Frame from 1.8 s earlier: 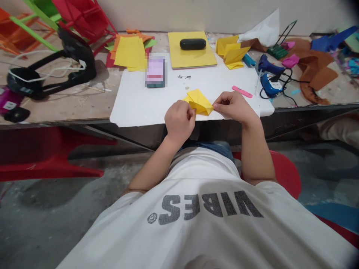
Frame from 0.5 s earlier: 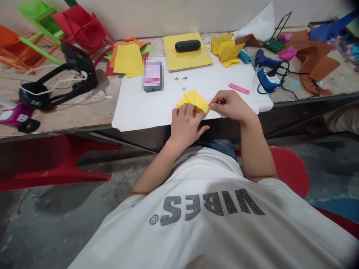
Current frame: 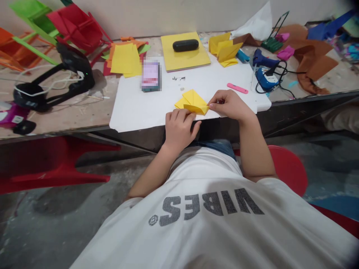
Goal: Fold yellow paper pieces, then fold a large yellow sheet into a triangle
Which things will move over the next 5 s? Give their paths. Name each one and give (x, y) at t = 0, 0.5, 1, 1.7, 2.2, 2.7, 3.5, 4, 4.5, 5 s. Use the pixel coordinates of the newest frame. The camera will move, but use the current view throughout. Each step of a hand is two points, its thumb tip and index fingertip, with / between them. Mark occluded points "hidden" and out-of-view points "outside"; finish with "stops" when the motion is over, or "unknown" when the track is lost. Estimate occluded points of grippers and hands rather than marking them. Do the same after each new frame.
left hand: (197, 120)/(195, 117) (196, 121)/(194, 115) (201, 126)/(199, 113) (201, 122)/(195, 100) (202, 125)/(195, 100) (201, 124)/(196, 99) (203, 126)/(199, 102) (202, 125)/(198, 102) (203, 126)/(199, 102) (204, 127)/(198, 101)
right hand: (206, 107)/(209, 108) (206, 107)/(209, 108) (208, 106)/(202, 106) (194, 122)/(194, 102) (210, 113)/(213, 97) (203, 116)/(206, 108) (198, 119)/(203, 110) (203, 114)/(208, 108) (204, 112)/(209, 106) (201, 117)/(206, 109)

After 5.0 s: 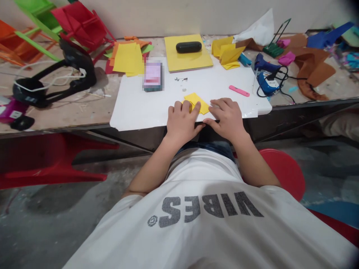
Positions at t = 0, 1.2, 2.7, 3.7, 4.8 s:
folded yellow paper piece: (196, 103) (192, 69) (194, 79) (194, 68) (195, 64)
left hand: (205, 128)/(199, 102) (190, 56)/(191, 54) (198, 77)/(191, 72) (195, 72)/(191, 69) (184, 66)/(183, 65)
right hand: (202, 118)/(207, 110) (194, 52)/(198, 58) (194, 55)/(200, 62) (191, 61)/(199, 55) (206, 54)/(208, 52)

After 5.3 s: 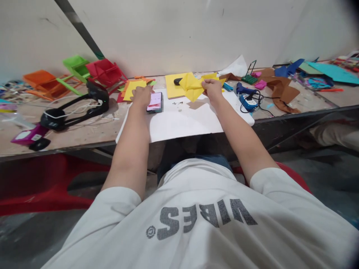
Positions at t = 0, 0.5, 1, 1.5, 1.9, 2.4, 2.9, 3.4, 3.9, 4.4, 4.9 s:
folded yellow paper piece: (192, 87) (191, 86) (183, 88) (184, 91) (185, 93) (183, 92) (188, 88) stops
right hand: (198, 80)/(201, 82) (197, 79)/(201, 80) (189, 87)/(195, 83) unknown

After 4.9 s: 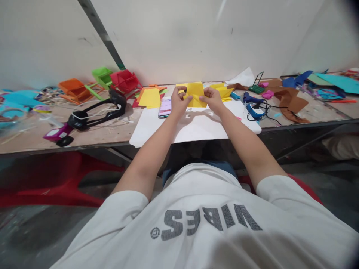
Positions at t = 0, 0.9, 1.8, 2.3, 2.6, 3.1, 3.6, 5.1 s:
folded yellow paper piece: (195, 95) (199, 99) (199, 103) (198, 103) (197, 104) (196, 104) (195, 103) (194, 100)
left hand: (196, 93)/(185, 89) (194, 92)/(193, 96) (196, 92)/(194, 98) (195, 90)/(193, 96) (192, 89)/(192, 94) (191, 89)/(190, 94) (192, 91)/(189, 94) (196, 96)/(186, 94)
right hand: (196, 98)/(202, 94) (196, 96)/(203, 97) (195, 92)/(204, 97) (194, 92)/(203, 97) (194, 93)/(202, 99) (192, 98)/(200, 99) (192, 100)/(197, 100) (192, 95)/(199, 97)

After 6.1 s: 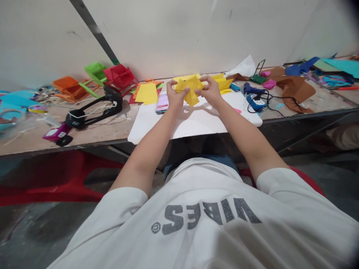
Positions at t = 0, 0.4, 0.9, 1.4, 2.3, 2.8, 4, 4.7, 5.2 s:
left hand: (190, 83)/(179, 82) (186, 83)/(179, 84) (188, 86)/(180, 86) (190, 91)/(182, 91) (192, 88)/(183, 92) (194, 87)/(181, 85) (185, 92)/(187, 89) (193, 91)/(185, 82) (195, 92)/(192, 91)
right hand: (190, 89)/(197, 82) (191, 89)/(199, 88) (192, 85)/(201, 83) (196, 81)/(202, 80) (195, 85)/(200, 83) (192, 88)/(198, 87) (198, 87)/(200, 88) (192, 89)/(200, 82) (191, 92)/(195, 90)

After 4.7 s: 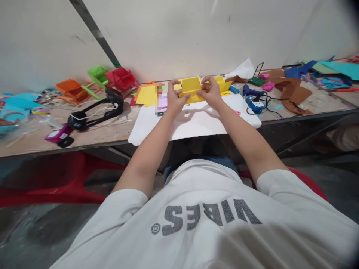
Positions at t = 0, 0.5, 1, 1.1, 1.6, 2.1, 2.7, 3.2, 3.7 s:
left hand: (193, 93)/(185, 84) (195, 94)/(192, 93) (190, 93)/(191, 94) (191, 93)/(190, 94) (193, 93)/(191, 94) (191, 90)/(187, 82) (191, 90)/(191, 93) (193, 91)/(190, 94) (187, 92)/(187, 92)
right hand: (192, 91)/(200, 84) (191, 94)/(195, 92) (194, 92)/(198, 91) (193, 91)/(197, 90) (191, 95)/(197, 91) (193, 94)/(200, 90) (190, 90)/(194, 91) unknown

